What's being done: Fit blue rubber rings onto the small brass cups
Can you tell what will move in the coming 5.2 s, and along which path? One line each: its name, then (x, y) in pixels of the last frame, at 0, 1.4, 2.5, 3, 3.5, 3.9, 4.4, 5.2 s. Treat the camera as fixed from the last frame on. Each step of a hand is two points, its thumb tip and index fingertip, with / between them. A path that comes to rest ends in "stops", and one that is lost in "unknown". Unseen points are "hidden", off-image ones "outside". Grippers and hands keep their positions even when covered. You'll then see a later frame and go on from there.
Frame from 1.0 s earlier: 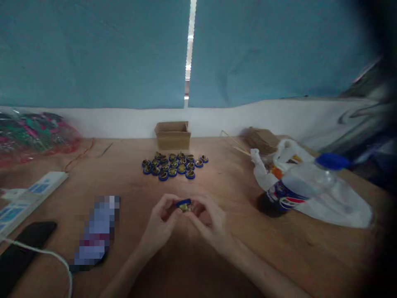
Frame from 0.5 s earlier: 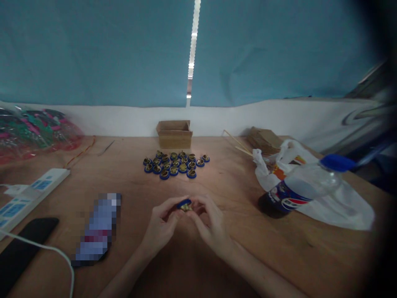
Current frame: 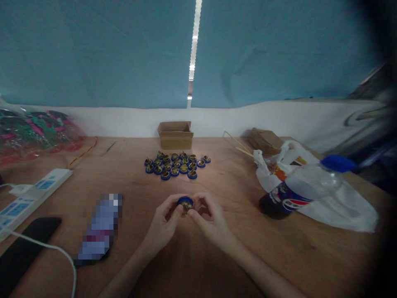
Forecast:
blue rubber ring: (185, 201) (179, 202) (182, 207) (184, 210) (184, 206) (194, 220) stops
small brass cup: (186, 206) (179, 203) (185, 204) (187, 205) (192, 197) (190, 197) (186, 202) (183, 201)
left hand: (182, 205)/(189, 198) (184, 209)/(186, 198) (179, 203)/(179, 193) (181, 203)/(180, 202) (178, 201)/(177, 201) (180, 203)/(182, 205) (182, 200)/(186, 202) (185, 203)/(184, 197)
right hand: (188, 209)/(191, 204) (189, 213)/(187, 211) (190, 201)/(190, 204) (190, 204)/(193, 206) (195, 194)/(198, 200) (195, 195)/(199, 200) (188, 214)/(185, 213) (188, 211)/(185, 208)

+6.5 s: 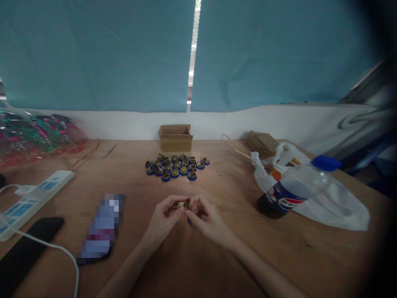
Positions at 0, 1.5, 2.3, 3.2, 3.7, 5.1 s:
small brass cup: (185, 204) (188, 208) (189, 205) (187, 206) (186, 205) (177, 207)
right hand: (187, 210)/(192, 211) (192, 214)/(198, 221) (190, 212)/(197, 220) (190, 206)/(197, 216) (190, 207)/(200, 218) (192, 204)/(203, 216)

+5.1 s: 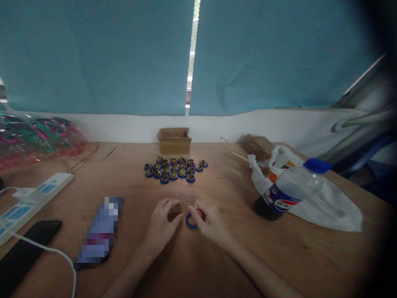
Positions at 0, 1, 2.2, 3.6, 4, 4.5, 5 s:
blue rubber ring: (192, 221) (192, 221) (192, 221) (192, 221) (193, 219) (215, 198) (215, 198)
right hand: (190, 207)/(201, 219) (192, 200)/(192, 207) (193, 203)/(195, 208) (197, 209)/(194, 210) (198, 216)/(198, 214) (219, 194)/(221, 194) (193, 203)/(195, 203)

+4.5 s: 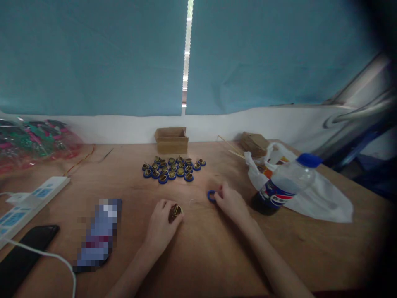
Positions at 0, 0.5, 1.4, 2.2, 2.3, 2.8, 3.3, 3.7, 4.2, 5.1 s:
small brass cup: (176, 211) (175, 210) (176, 212) (176, 211) (177, 211) (177, 209) (178, 211) (191, 211) (202, 191) (206, 191)
left hand: (179, 213)/(178, 208) (179, 213)/(178, 207) (179, 214)/(179, 208) (179, 213)/(179, 208) (179, 213)/(179, 208) (180, 212)/(179, 205) (183, 214)/(183, 207) (193, 215)/(194, 211) (197, 201)/(205, 194) (192, 203)/(204, 190)
right hand: (217, 192)/(219, 191) (192, 201)/(194, 202) (189, 203)/(196, 200) (189, 202)/(196, 202) (189, 202)/(196, 202) (192, 198)/(200, 203) (198, 191)/(206, 203) (199, 209)/(208, 218) (212, 184)/(215, 195) (216, 188)/(216, 196)

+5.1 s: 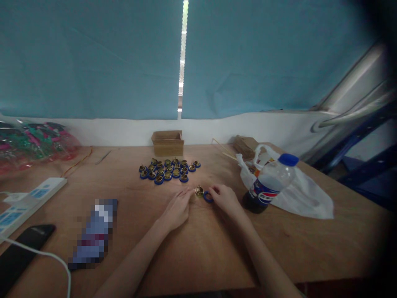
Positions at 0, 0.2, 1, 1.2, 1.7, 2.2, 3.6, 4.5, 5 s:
blue rubber ring: (184, 180) (184, 180) (184, 179) (184, 178) (181, 187) (181, 199) stops
small brass cup: (184, 176) (184, 176) (184, 177) (184, 177) (177, 186) (181, 200) stops
left hand: (186, 203)/(198, 190) (187, 202)/(198, 191) (186, 179)/(182, 175) (188, 179)/(183, 176) (182, 185)/(183, 184) (184, 206)/(179, 194) (182, 203)/(182, 191) (183, 205)/(185, 193) (182, 204)/(186, 193)
right hand: (210, 188)/(210, 196) (212, 191)/(211, 196) (187, 207)/(189, 210) (188, 206)/(189, 209) (189, 195)/(187, 202) (177, 202)/(183, 204) (186, 198)/(184, 194) (188, 199)/(185, 196) (188, 199)/(187, 196)

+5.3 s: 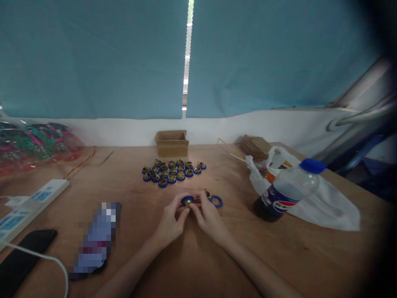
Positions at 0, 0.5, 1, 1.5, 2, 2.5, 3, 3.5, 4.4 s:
blue rubber ring: (187, 200) (190, 201) (186, 201) (185, 199) (188, 201) (188, 205) (185, 201) (182, 201) (179, 205)
left hand: (189, 210)/(192, 195) (188, 209)/(190, 198) (183, 206)/(182, 201) (184, 205)/(181, 203) (188, 208)/(183, 205) (187, 209)/(184, 207) (183, 200)/(179, 201) (181, 197)/(182, 200) (183, 201)/(187, 205)

